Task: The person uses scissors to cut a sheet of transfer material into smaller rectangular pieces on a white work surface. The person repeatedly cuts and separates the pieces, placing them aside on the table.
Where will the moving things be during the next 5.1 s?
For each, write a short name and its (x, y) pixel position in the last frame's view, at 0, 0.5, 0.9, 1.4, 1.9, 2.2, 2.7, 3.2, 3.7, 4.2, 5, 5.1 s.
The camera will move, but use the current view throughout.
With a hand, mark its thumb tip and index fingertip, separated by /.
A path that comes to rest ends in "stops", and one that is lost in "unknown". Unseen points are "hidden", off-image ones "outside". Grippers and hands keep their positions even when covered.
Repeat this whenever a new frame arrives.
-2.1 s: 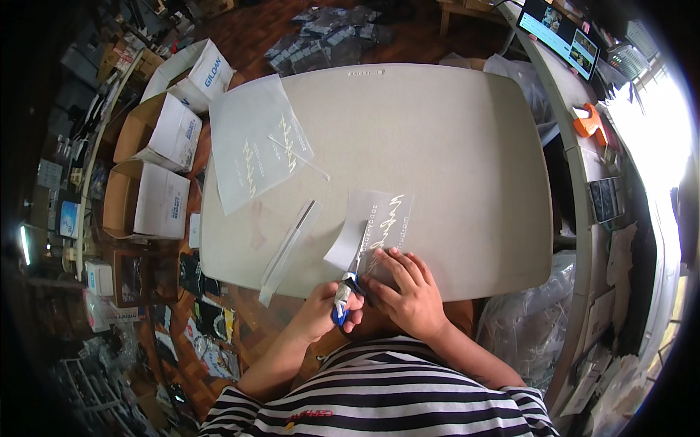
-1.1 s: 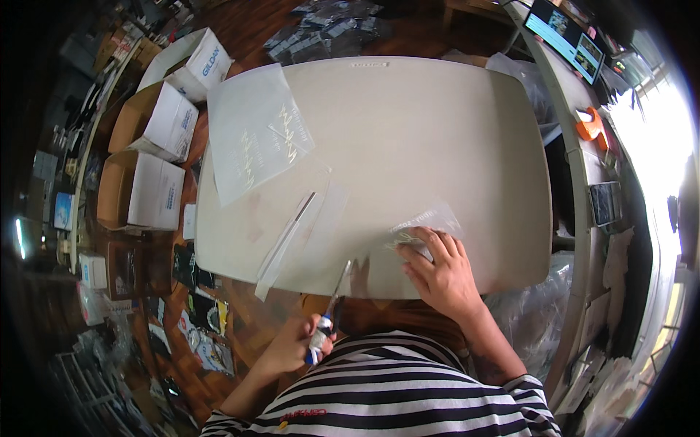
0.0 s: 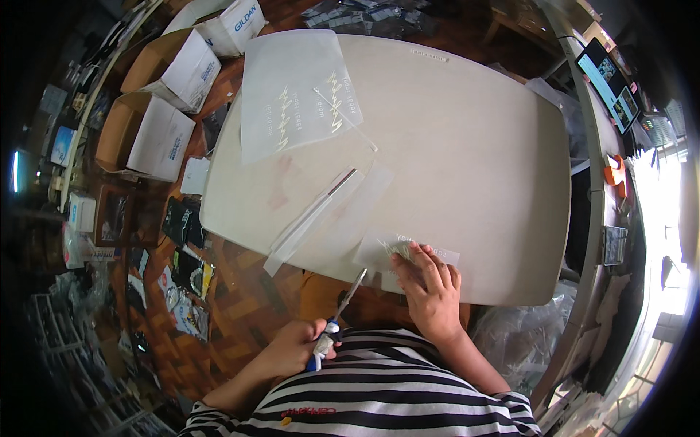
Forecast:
blue-handled scissors: (332, 324) (348, 314) (346, 315) (344, 315) (350, 271) (321, 239) (338, 201) (274, 197) (228, 243) (325, 302) (340, 303) (340, 303)
small printed transfer piece: (405, 257) (403, 257) (402, 257) (401, 257) (411, 265) (507, 281) hidden hidden hidden hidden hidden hidden
large printed transfer sheet: (297, 98) (297, 98) (297, 98) (297, 98) (297, 98) (297, 98) (297, 98) (297, 98) (297, 98) (365, 118) (384, 167) (384, 167)
left hand: (335, 351)/(331, 344) (353, 340)/(353, 329) (353, 336)/(354, 331) (350, 336)/(346, 331) (357, 293)/(356, 296) (327, 253)/(324, 248) (332, 214)/(335, 180) (269, 218)/(262, 196) (250, 239)/(248, 242) (337, 311)/(339, 317) (347, 324)/(348, 320) (347, 324)/(347, 322)
right hand: (403, 283)/(396, 260) (411, 287)/(386, 268) (399, 289)/(380, 267) (378, 300)/(374, 269) (396, 296)/(375, 274) (518, 301)/(525, 280) (598, 338)/(608, 321) (374, 167)/(373, 134) (302, 273)/(288, 230) (363, 227)/(367, 185) (355, 292)/(370, 244) (355, 292)/(370, 244)

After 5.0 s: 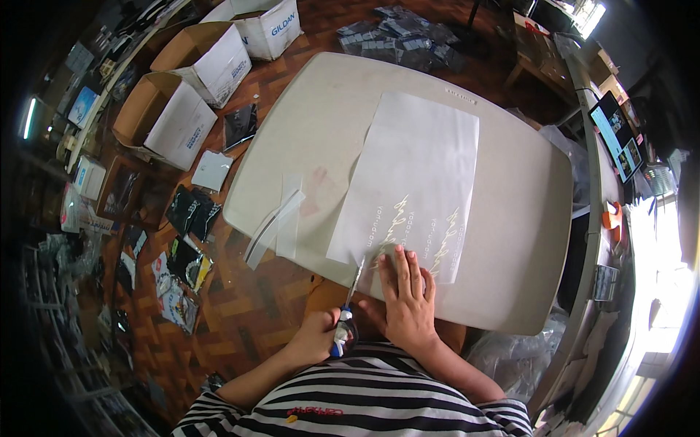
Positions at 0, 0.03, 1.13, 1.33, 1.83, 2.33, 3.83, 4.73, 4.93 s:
blue-handled scissors: (347, 312) (346, 312) (346, 283) (349, 271) (355, 215) (336, 298) (364, 287) (377, 241) (379, 243)
large printed transfer sheet: (410, 191) (410, 191) (414, 187) (415, 188) (417, 189) (406, 219) (394, 233) (417, 235) (421, 241)
left hand: (351, 334)/(352, 330) (351, 333)/(350, 331) (354, 301)/(355, 306) (355, 287)/(356, 293) (364, 220)/(366, 233) (332, 312)/(328, 317) (373, 306)/(367, 312) (385, 259)/(382, 270) (387, 262)/(382, 271)
right hand: (365, 303)/(386, 260) (365, 303)/(386, 260) (369, 303)/(364, 268) (367, 302)/(363, 267) (364, 300)/(366, 272) (427, 282)/(426, 259) (382, 311)/(382, 276) (408, 267)/(412, 242) (414, 225)/(423, 197)

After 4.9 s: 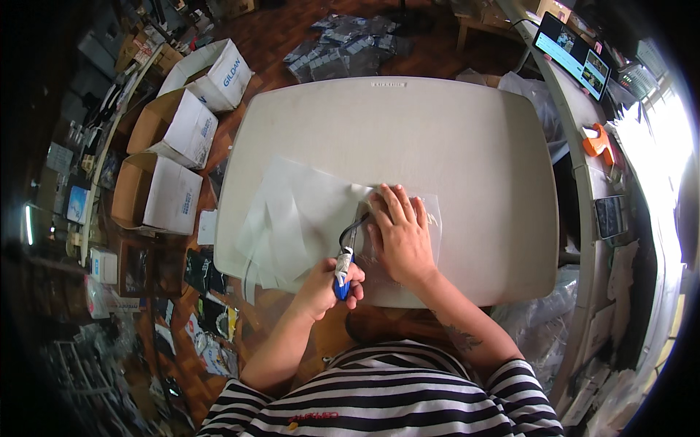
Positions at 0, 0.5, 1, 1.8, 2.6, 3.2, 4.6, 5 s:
blue-handled scissors: (347, 255) (342, 251) (341, 246) (339, 339) (359, 330) (358, 328) (347, 281) (331, 230)
large printed transfer sheet: (388, 240) (392, 244) (395, 243) (403, 245) stops
left hand: (358, 270)/(360, 279) (355, 268)/(353, 277) (353, 262)/(351, 271) (345, 354)/(340, 360) (365, 344)/(365, 347) (372, 341)/(370, 350) (360, 298)/(362, 304) (348, 252)/(351, 256)
right hand: (376, 228)/(376, 198) (376, 227)/(373, 196) (371, 230)/(374, 196) (389, 289)/(383, 266) (397, 284)/(387, 263) (391, 293)/(381, 267) (371, 315)/(365, 283) (371, 312)/(369, 278)

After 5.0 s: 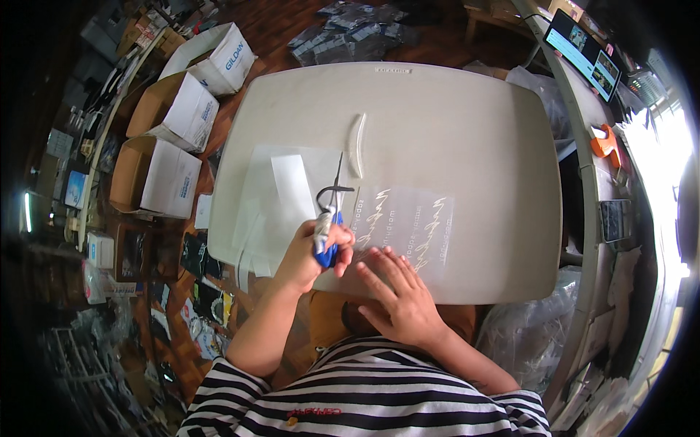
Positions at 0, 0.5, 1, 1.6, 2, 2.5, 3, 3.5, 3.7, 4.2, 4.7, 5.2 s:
blue-handled scissors: (329, 216) (342, 333) (362, 317) (360, 318) (356, 315) (357, 310) (360, 294) (362, 276) (367, 263) (378, 265) (313, 160) (227, 297)
large printed transfer sheet: (402, 235) (391, 231) (391, 225) (389, 229) (391, 228) (390, 229) (392, 228) (391, 224) (393, 222) hidden hidden hidden
printed transfer rectangle: hidden hidden hidden hidden hidden hidden hidden hidden hidden (389, 181) (406, 159) (560, 191)
printed transfer rectangle: hidden hidden hidden hidden hidden hidden hidden hidden hidden (445, 217) (455, 228) (455, 228)
blank translucent film offcut: (290, 208) (290, 208) (290, 208) (290, 208) (290, 208) (290, 208) (290, 208) (290, 208) (290, 208) (290, 208) (318, 134) hidden
wide curled film strip: (293, 194) (293, 194) (293, 194) (293, 194) (293, 194) (293, 194) (293, 194) (293, 194) (293, 194) (293, 194) (293, 194) (323, 307)
left hand: (345, 240)/(349, 244) (349, 353)/(346, 351) (370, 333)/(363, 334) (359, 327)/(356, 336) (355, 324)/(353, 332) (362, 323)/(356, 322) (368, 300)/(366, 311) (370, 287)/(366, 296) (376, 275)/(373, 285) (388, 280)/(385, 294) (313, 174)/(303, 164) (238, 280)/(229, 265)
right hand: (367, 304)/(366, 268) (402, 274)/(398, 252) (409, 272)/(401, 250) (404, 297)/(395, 274) (390, 301)/(397, 267) (384, 303)/(391, 266) (389, 302)/(394, 273) (387, 300)/(393, 279) (386, 300)/(392, 280) (432, 281)/(434, 270) (424, 150)/(432, 138) (579, 208)/(590, 203)

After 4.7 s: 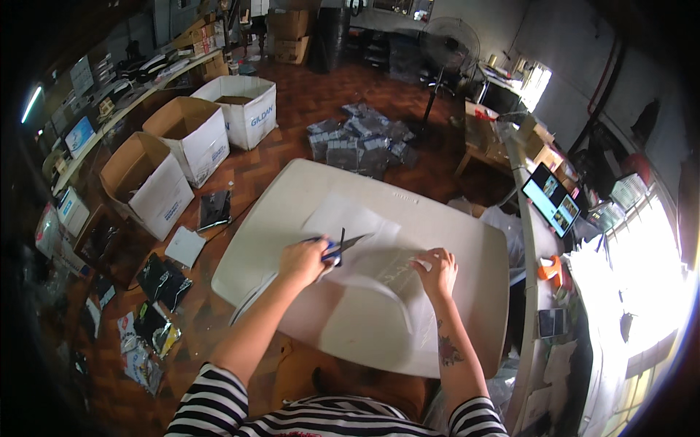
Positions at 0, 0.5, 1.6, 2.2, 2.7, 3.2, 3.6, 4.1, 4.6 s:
blue-handled scissors: (334, 249) (206, 329) (235, 343) (239, 350) (302, 380) (319, 387) (325, 386) (322, 386) (325, 370)
printed transfer rectangle: (400, 270) (510, 304) hidden hidden hidden hidden hidden hidden hidden
printed transfer rectangle: (424, 333) (424, 333) (424, 333) (401, 318) (373, 323) (369, 320) stops
wide curled film strip: (377, 287) (310, 366) hidden hidden hidden hidden hidden hidden hidden
left hand: (330, 259)/(324, 249) (221, 319)/(219, 303) (246, 347)/(244, 330) (248, 353)/(248, 349) (313, 393)/(310, 391) (328, 401)/(315, 405) (333, 397)/(318, 402) (327, 395)/(321, 402) (332, 380)/(327, 388)
right hand: (414, 267)/(423, 259) (524, 319)/(533, 316) (571, 411)/(581, 402) (378, 365)/(392, 336) (363, 364)/(365, 341) (358, 356)/(363, 337) (356, 357)/(363, 338) (350, 364)/(353, 346) (352, 363)/(350, 349)

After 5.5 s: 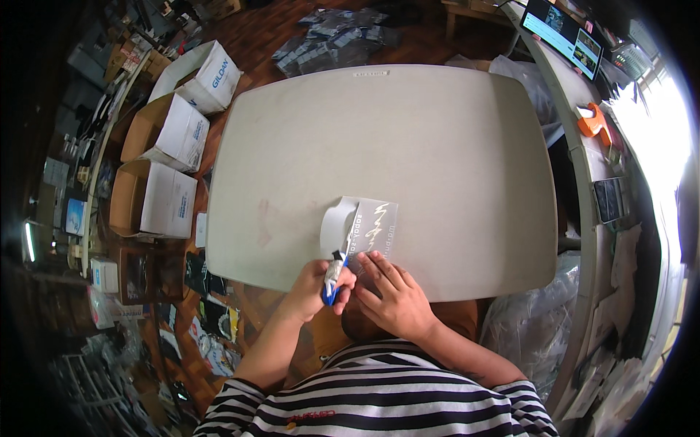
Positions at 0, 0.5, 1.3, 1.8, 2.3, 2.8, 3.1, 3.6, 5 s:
blue-handled scissors: (339, 264) (317, 301) (340, 329) (332, 338) (335, 342) (337, 338) (334, 338) (335, 337) (274, 236)
printed transfer rectangle: (371, 232) (395, 259) (386, 255) (382, 261) (385, 263) (386, 268) (384, 267) (385, 268) (422, 289)
left hand: (351, 276)/(349, 285) (330, 316)/(330, 323) (350, 342)/(351, 345) (344, 349)/(344, 350) (346, 354)/(345, 355) (347, 350)/(347, 348) (346, 351)/(346, 350) (346, 347)/(347, 351) (290, 234)/(290, 240)
right hand: (363, 302)/(363, 288) (411, 270)/(393, 252) (388, 295)/(395, 257) (365, 296)/(354, 273) (368, 292)/(358, 274) (364, 294)/(356, 278) (363, 294)/(355, 277) (363, 299)/(348, 284) (419, 315)/(406, 293)

